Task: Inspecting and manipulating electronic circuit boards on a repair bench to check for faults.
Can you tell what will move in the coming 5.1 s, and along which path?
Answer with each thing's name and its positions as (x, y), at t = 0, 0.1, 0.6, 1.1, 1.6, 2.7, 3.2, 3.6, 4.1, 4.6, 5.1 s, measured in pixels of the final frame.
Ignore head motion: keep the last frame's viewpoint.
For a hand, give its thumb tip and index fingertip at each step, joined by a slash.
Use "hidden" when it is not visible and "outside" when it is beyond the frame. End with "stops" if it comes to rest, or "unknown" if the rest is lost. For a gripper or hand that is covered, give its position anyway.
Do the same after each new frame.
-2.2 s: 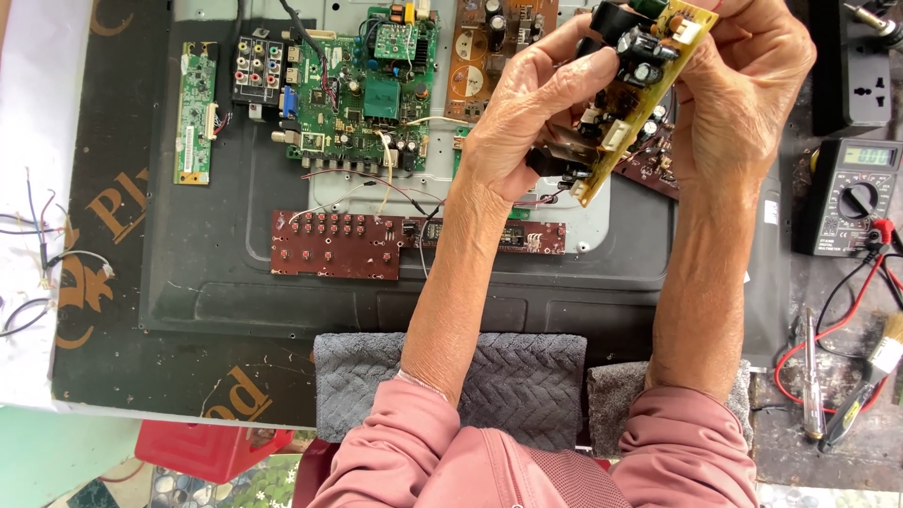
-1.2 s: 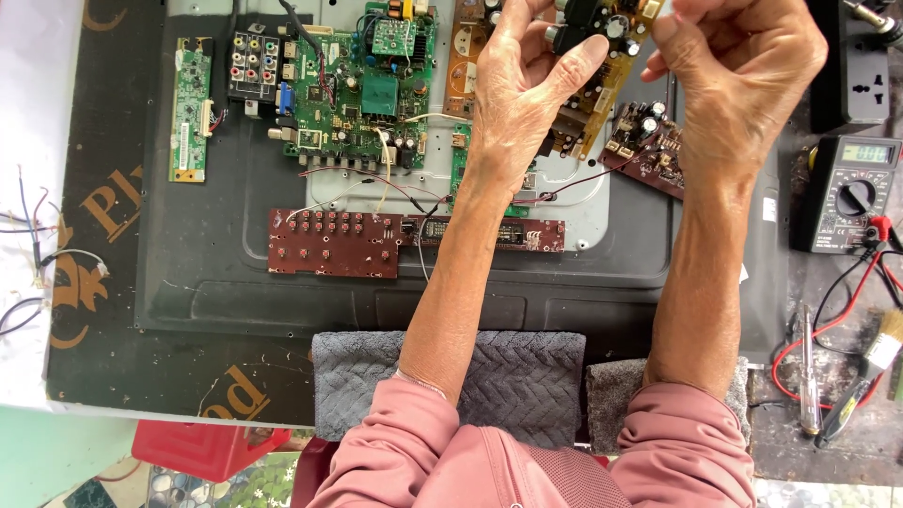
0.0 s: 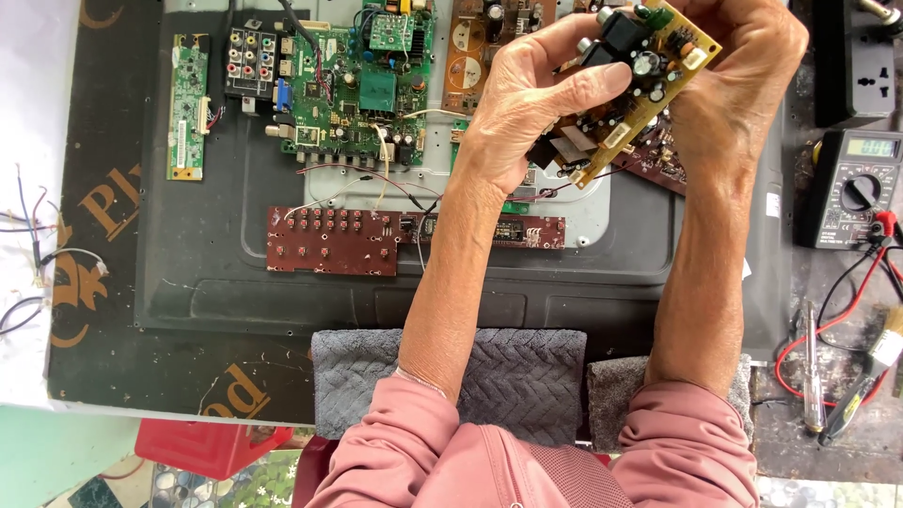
yellow circuit board with green underside: (626, 90) (627, 91) (598, 75) (582, 74) (572, 71) (565, 66) (561, 62) (571, 69) (578, 66) (575, 70) (570, 71)
thin red and black wire: (562, 186) (562, 187) (604, 170) (612, 169) (609, 173) (599, 173) (592, 158) (595, 149) (595, 153) stops
left hand: (621, 77)/(630, 33) (622, 77)/(632, 33) (591, 37)/outside (578, 63)/(625, 28) (615, 53)/(608, 45) (590, 32)/(589, 29) (568, 22)/(567, 5) (601, 31)/(598, 33) (606, 30)/(607, 41) (582, 23)/(606, 11) (611, 45)/(604, 44)
right hand: (648, 18)/(654, 14) (645, 13)/(656, 14) outside/(650, 23) (632, 11)/(654, 35) (625, 28)/(647, 21) (607, 55)/(618, 29) (600, 42)/(607, 50) (610, 22)/(634, 41) (627, 19)/(625, 30) (628, 9)/(643, 36) (635, 18)/(636, 28)

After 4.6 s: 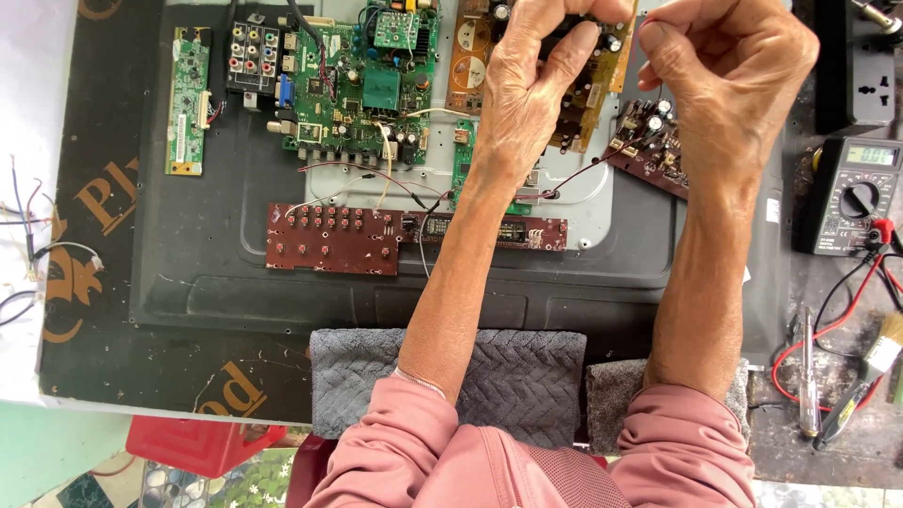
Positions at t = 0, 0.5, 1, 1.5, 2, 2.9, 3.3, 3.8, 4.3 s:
yellow circuit board with green underside: (586, 73) (580, 74) (587, 72) (591, 74) (585, 74) (581, 67) (575, 68) (571, 84) (569, 87)
left hand: (593, 26)/(618, 15) (623, 49)/(616, 47) (596, 31)/outside (603, 32)/outside (601, 31)/outside (599, 35)/outside (599, 32)/outside (588, 50)/(579, 6) (572, 53)/(570, 13)
right hand: (639, 13)/(654, 40) (645, 22)/(647, 32) (652, 19)/(652, 34) (662, 12)/(659, 29) (662, 12)/(647, 27) (639, 9)/(638, 24) (636, 8)/(630, 27) (631, 22)/(610, 25) (605, 24)/(605, 28)

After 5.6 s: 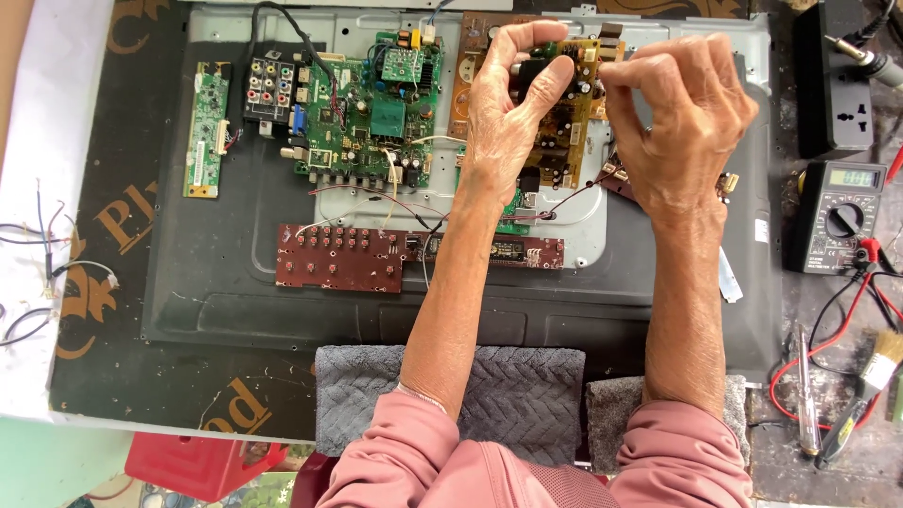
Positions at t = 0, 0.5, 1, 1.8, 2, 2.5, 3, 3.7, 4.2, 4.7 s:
yellow circuit board with green underside: (560, 113) (553, 113) (553, 115) (564, 105) (559, 111) (545, 108) (549, 99) (580, 87) stops
left hand: (568, 61)/(563, 36) (571, 65)/(564, 38) (572, 70)/(567, 39) (592, 76)/(576, 31) (573, 83)/(563, 41) (555, 74)/(543, 42) (554, 65)/(553, 43) (587, 72)/(587, 28) (584, 71)/(593, 25) (589, 70)/(595, 29)
right hand: (614, 51)/(611, 72) (592, 60)/(591, 72) (603, 63)/(601, 80) (628, 73)/(615, 78) (615, 75)/(612, 77) (572, 85)/(588, 74) (593, 90)/(586, 81) (633, 83)/(642, 77) (632, 74)/(628, 68) (634, 71)/(627, 69)

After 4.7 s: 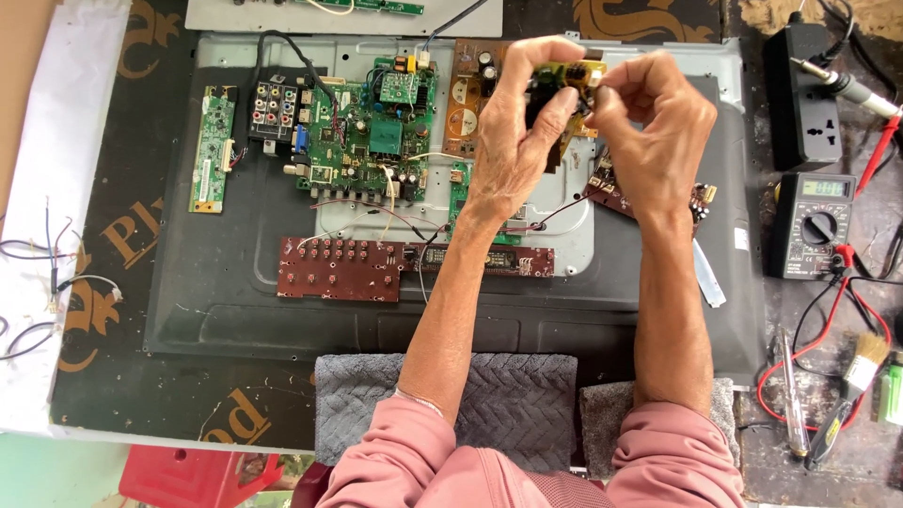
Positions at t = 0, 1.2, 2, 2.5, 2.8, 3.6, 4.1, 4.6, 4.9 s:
yellow circuit board with green underside: (562, 110) (533, 137) (533, 141) (538, 136) (542, 115) (556, 109) (566, 108) (571, 74) (558, 74)
left hand: (568, 93)/(572, 57) (546, 102)/(535, 84) (545, 100)/(535, 84) (552, 100)/(540, 78) (567, 109)/(552, 86) (571, 126)/(577, 66) (590, 120)/(587, 98) (612, 152)/(603, 108) (583, 110)/(555, 26)
right hand: (611, 94)/(604, 92) (570, 92)/(572, 91) (573, 88)/(567, 93) (586, 100)/(579, 102) (590, 102)/(591, 112) (587, 104)/(595, 117) (601, 102)/(599, 107) (622, 79)/(621, 91) (607, 89)/(604, 98)

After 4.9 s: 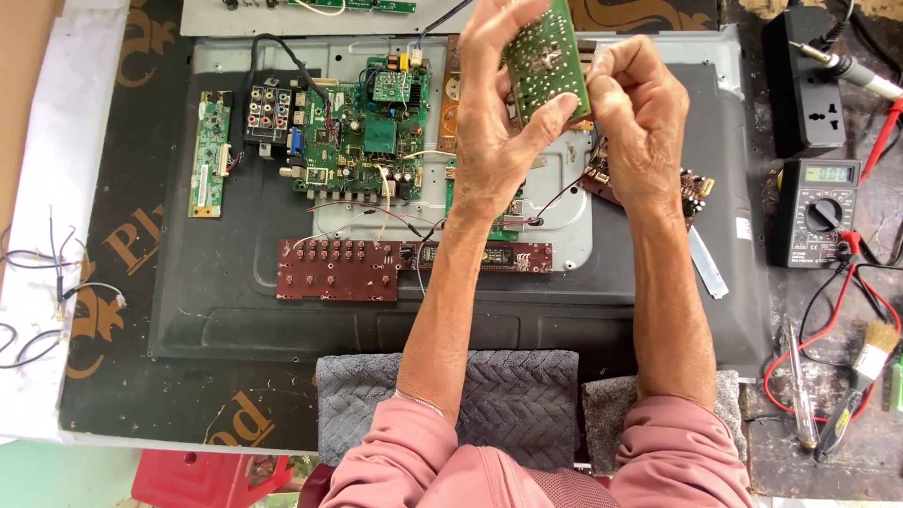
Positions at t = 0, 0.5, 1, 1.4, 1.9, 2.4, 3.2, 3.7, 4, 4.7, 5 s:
yellow circuit board with green underside: (546, 62) (542, 64) (531, 63) (541, 66) (529, 77) (575, 85) (571, 89) (577, 83) (553, 99) (548, 104) (548, 105)
thin red and black wire: (580, 178) (575, 186) (572, 186) (577, 185) (574, 189) (575, 185) (574, 168) (575, 187) (579, 177) (576, 169) (557, 188)
left hand: (572, 97)/(539, 12) (565, 108)/(553, 13) (564, 87)/outside (564, 97)/outside (522, 79)/(456, 1) (500, 85)/(509, 19) (572, 80)/(556, 33) (591, 107)/(583, 45) (554, 87)/(535, 40) (540, 72)/(541, 60) (539, 73)/(540, 66)
right hand: (597, 76)/(595, 85) (584, 85)/(584, 88) (579, 80)/(578, 91) (590, 91)/(593, 98) (583, 95)/(591, 106) (618, 64)/(608, 70) (627, 52)/(626, 65) (613, 82)/(622, 91) (595, 58)/(615, 70) (592, 77)/(606, 74) (590, 65)/(599, 76)

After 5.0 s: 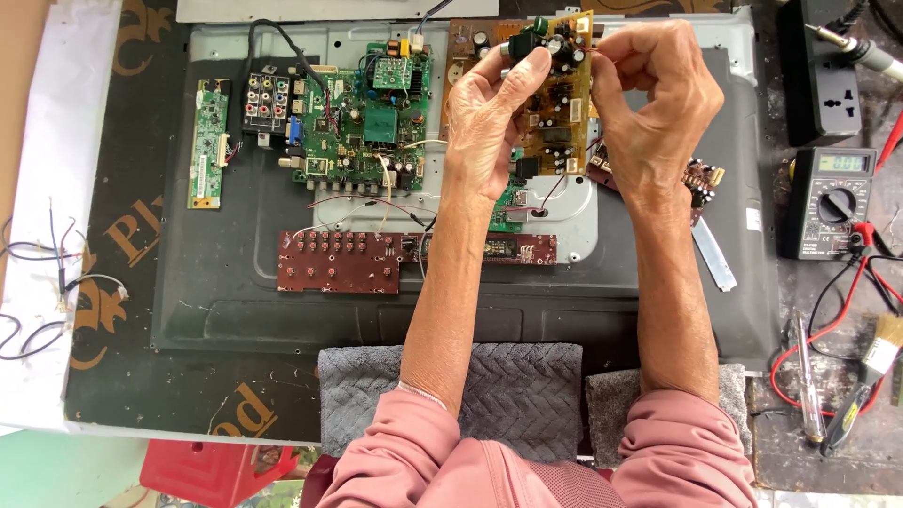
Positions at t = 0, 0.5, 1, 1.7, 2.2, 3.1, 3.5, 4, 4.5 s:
yellow circuit board with green underside: (553, 93) (548, 91) (562, 76) (546, 92) (550, 92) (557, 89) (558, 98) (572, 77) (554, 90)
thin red and black wire: (562, 179) (575, 166) (579, 174) (579, 162) (578, 164) (571, 157) (579, 151) (579, 165) (580, 162)
left hand: (544, 59)/(545, 52) (543, 69)/(530, 24) (573, 84)/(560, 23) (540, 62)/(538, 30) (547, 70)/(534, 25) (559, 73)/(545, 24) (553, 70)/(552, 41) (578, 83)/(573, 23) (555, 76)/(545, 30)
right hand: (598, 50)/(606, 62) (602, 56)/(598, 63) (605, 59)/(615, 75) (594, 55)/(591, 61) (612, 53)/(610, 63) (613, 46)/(612, 68) (615, 42)/(619, 65) (625, 46)/(625, 72) (615, 51)/(614, 57)

